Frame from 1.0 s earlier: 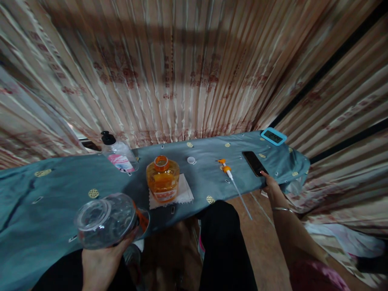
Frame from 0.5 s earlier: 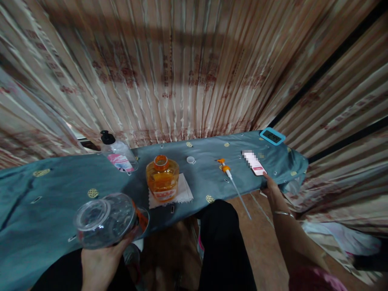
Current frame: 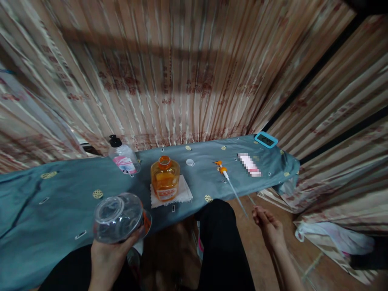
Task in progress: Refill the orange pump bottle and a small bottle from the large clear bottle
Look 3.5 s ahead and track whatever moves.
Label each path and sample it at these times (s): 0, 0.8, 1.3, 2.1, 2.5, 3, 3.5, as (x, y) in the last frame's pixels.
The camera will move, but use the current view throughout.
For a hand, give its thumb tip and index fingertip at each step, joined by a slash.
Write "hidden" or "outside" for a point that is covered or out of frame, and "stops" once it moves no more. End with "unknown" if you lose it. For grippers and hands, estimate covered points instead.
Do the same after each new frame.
large clear bottle with orange and silver label: (123, 219) (191, 236) (207, 216) (197, 201) (203, 201) (204, 201) (206, 205)
left hand: (139, 227)/(128, 221) (210, 289)/(201, 236) (163, 195)/(138, 166) (170, 186)/(156, 169) (173, 187)/(158, 170) (172, 184)/(158, 167) (174, 184)/(161, 168)
right hand: (257, 204)/(255, 207) (212, 248)/(199, 246) (222, 235)/(199, 222) (212, 216)/(202, 209) (216, 215)/(204, 208) (218, 217)/(211, 206) (222, 222)/(214, 213)

